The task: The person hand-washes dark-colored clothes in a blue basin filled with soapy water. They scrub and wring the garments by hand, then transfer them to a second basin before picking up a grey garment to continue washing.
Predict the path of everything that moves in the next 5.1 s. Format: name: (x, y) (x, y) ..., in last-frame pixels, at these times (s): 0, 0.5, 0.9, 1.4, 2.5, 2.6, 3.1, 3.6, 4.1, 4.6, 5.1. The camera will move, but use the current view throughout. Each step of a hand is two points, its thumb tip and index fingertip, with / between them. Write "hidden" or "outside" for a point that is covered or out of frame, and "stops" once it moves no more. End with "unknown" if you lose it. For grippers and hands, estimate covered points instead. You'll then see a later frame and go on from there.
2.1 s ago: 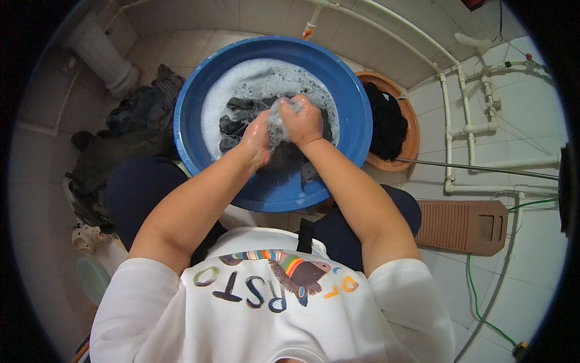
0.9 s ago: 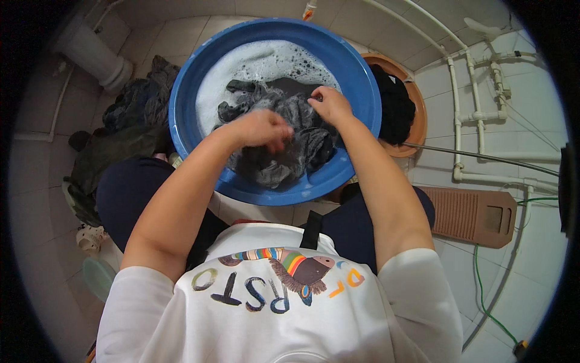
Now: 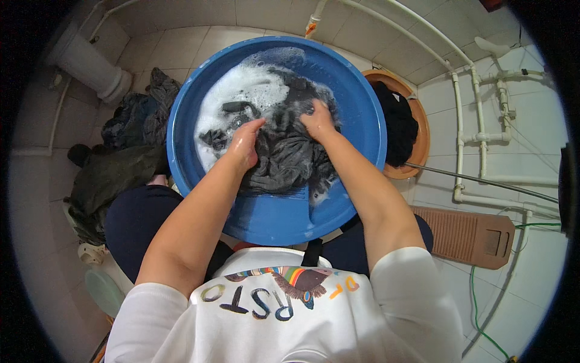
dark grey garment: (285, 152) (280, 141) (290, 145) (283, 138) (289, 135) (282, 135) (290, 143) (291, 141) (290, 144) (288, 144) (281, 140)
left hand: (267, 115)/(272, 120) (256, 121)/(270, 122) (258, 124)/(273, 126) (256, 122)/(259, 125) (254, 114)/(267, 126) (260, 113)/(278, 120) (274, 109)/(287, 114) (241, 108)/(257, 108) (275, 122)/(288, 125) (257, 94)/(273, 101) (256, 120)/(267, 120)
right hand: (302, 113)/(311, 102) (241, 163)/(246, 158) (249, 154)/(254, 155) (306, 129)/(322, 126) (246, 171)/(240, 161) (269, 126)/(274, 127) (295, 113)/(301, 118) (309, 128)/(307, 116) (273, 124)/(278, 126) (283, 109)/(273, 129) (262, 158)/(253, 143)

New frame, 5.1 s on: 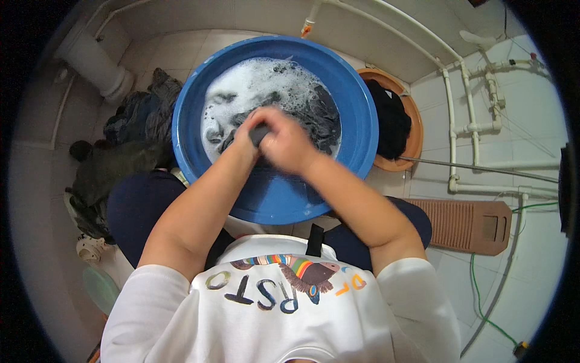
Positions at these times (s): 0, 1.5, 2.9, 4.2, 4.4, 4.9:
dark grey garment: (281, 127) (287, 136) (284, 139) (294, 132) (292, 144) (284, 126)
left hand: (257, 112)/(267, 111) (267, 102)/(285, 111) (280, 113)/(294, 117) (260, 110)/(275, 116) (283, 104)/(294, 111) (240, 112)/(241, 109)
right hand: (264, 139)/(255, 126) (242, 170)/(249, 156) (278, 109)/(284, 116) (251, 137)/(256, 137) (295, 94)/(296, 102) (299, 89)/(305, 77)

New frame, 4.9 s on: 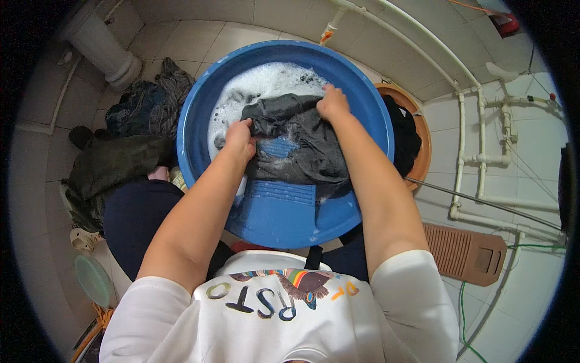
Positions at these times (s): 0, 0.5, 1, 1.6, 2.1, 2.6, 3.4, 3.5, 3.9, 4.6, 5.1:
dark grey garment: (295, 138) (288, 140) (300, 135) (286, 136) (284, 138) (298, 137) (298, 142) (303, 143) (292, 126) (286, 132) (292, 134)
left hand: (250, 119)/(251, 115) (255, 107)/(259, 106) (268, 108)/(278, 111) (253, 99)/(259, 100) (245, 100)/(257, 107) (264, 117)/(270, 118) (288, 146)/(270, 126) (288, 143)/(277, 133) (232, 80)/(241, 81) (248, 95)/(256, 96) (261, 111)/(275, 113)
right hand: (315, 101)/(322, 88) (289, 114)/(292, 105) (271, 113)/(278, 118) (283, 103)/(290, 99) (274, 135)/(271, 114) (264, 130)/(271, 130) (328, 133)/(339, 127) (341, 140)/(351, 136) (346, 135)/(353, 126) (276, 132)/(273, 113) (274, 105)/(280, 109)

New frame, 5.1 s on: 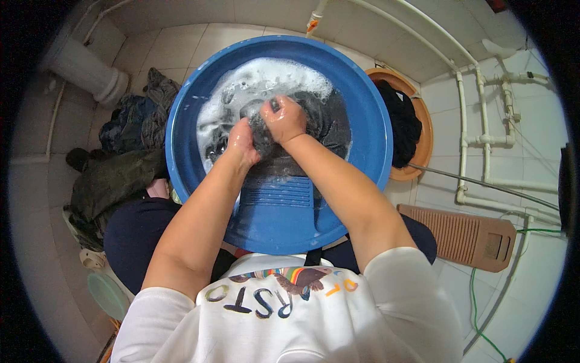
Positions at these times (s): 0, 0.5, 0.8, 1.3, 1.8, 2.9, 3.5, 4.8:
dark grey garment: (283, 134) (280, 133) (278, 137) (274, 132) (281, 133) (271, 127) (264, 128) (290, 124)
left hand: (249, 114)/(263, 113) (250, 101)/(248, 103) (266, 129)/(245, 110) (234, 102)/(244, 102) (238, 93)/(258, 98) (240, 103)/(227, 109) (239, 112)/(257, 110) (240, 135)/(244, 127)
right hand: (258, 108)/(266, 110) (300, 88)/(306, 83) (290, 118)/(301, 108) (294, 121)/(300, 100) (236, 151)/(244, 130) (285, 130)/(302, 108) (236, 123)/(243, 119) (358, 151)/(354, 148)

